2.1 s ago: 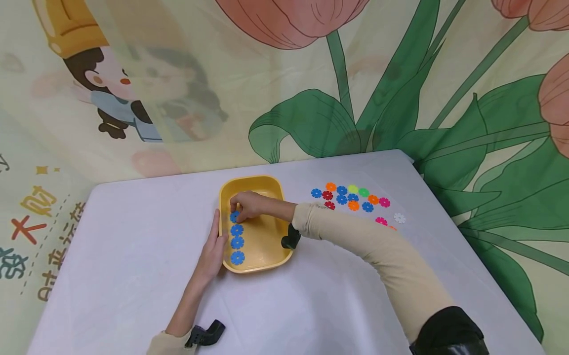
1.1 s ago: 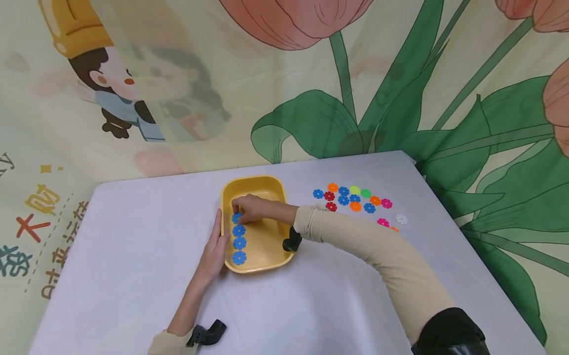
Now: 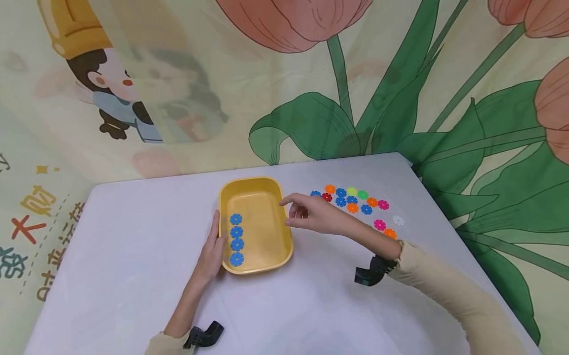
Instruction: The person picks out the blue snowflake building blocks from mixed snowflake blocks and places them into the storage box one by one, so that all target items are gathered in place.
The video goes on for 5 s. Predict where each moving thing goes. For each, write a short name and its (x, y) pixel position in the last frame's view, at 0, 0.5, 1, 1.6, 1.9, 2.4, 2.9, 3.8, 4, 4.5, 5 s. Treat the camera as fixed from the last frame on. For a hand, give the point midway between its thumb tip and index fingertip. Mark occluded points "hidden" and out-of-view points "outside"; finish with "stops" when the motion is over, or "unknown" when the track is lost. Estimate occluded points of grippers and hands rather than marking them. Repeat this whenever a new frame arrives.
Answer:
blue snowflake block: (366, 209) (366, 209) (366, 209) (366, 209) (367, 209) (367, 209) (367, 209) (366, 208) (368, 208) (366, 190) (352, 187)
right hand: (281, 216) (307, 231) (330, 226) (364, 204) (368, 206) (367, 208) (366, 209) (367, 209) (368, 209) (368, 188) (352, 185)

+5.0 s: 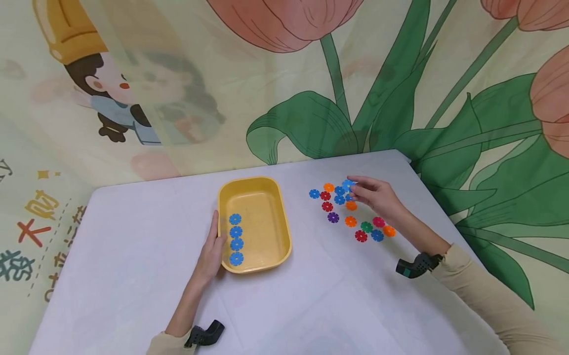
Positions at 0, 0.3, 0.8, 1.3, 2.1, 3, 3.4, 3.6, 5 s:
blue snowflake block: (349, 184) (333, 191) (289, 190) (241, 201) (232, 209) stops
right hand: (349, 182) (333, 189) (287, 190) (239, 202) (230, 208) (229, 206) (231, 205) (233, 201) (380, 234)

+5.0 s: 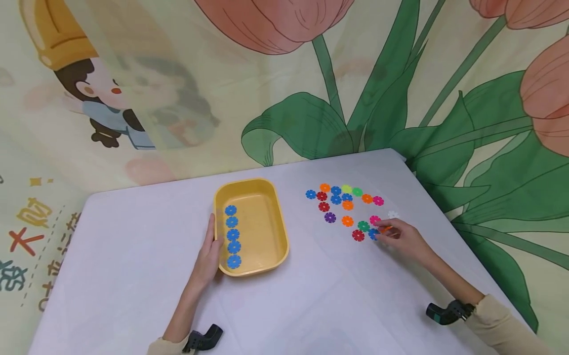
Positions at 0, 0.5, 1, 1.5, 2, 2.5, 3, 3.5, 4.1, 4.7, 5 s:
blue snowflake block: (373, 234) (374, 233) (374, 233) (374, 233) (375, 231) (354, 221) (326, 221) (258, 245) (249, 254) (248, 258) (249, 259)
right hand: (377, 233) (375, 237) (374, 236) (373, 236) (374, 233) (355, 220) (325, 220) (255, 247) (246, 256) (246, 260) (245, 254)

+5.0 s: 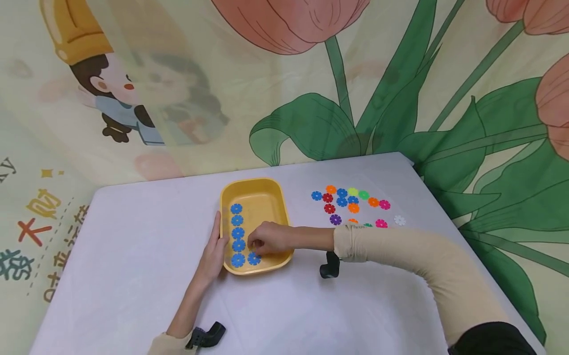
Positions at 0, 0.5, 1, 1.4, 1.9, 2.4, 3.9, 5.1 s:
right hand: (251, 253) (283, 216) (332, 198) (352, 193) (352, 196) (352, 199) (351, 201) (351, 191)

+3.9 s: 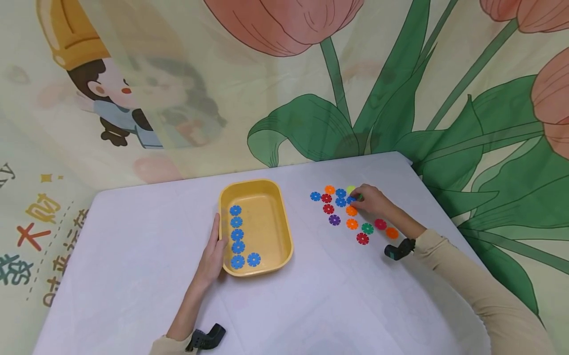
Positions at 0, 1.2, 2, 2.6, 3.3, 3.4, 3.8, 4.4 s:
blue snowflake block: (351, 199) (351, 193) (318, 201) (283, 227) (253, 240) stops
right hand: (350, 201) (350, 191) (319, 201) (280, 228) (247, 243) stops

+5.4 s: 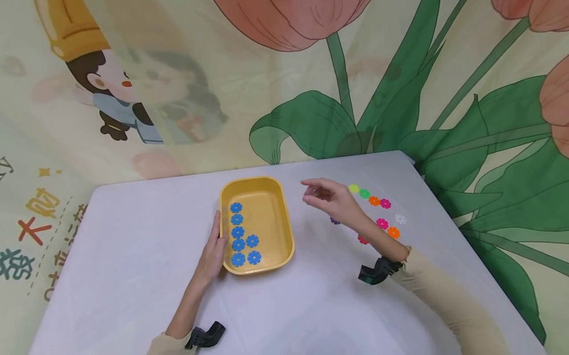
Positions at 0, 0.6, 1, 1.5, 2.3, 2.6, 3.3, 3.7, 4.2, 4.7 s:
blue snowflake block: (343, 191) (343, 191) (343, 191) (343, 191) (342, 191) (342, 190) (344, 190) (340, 181) (306, 197) (280, 215)
right hand: (299, 194) (336, 188) (338, 186) (340, 191) (341, 191) (341, 191) (344, 190) (339, 180) (305, 197) (280, 218)

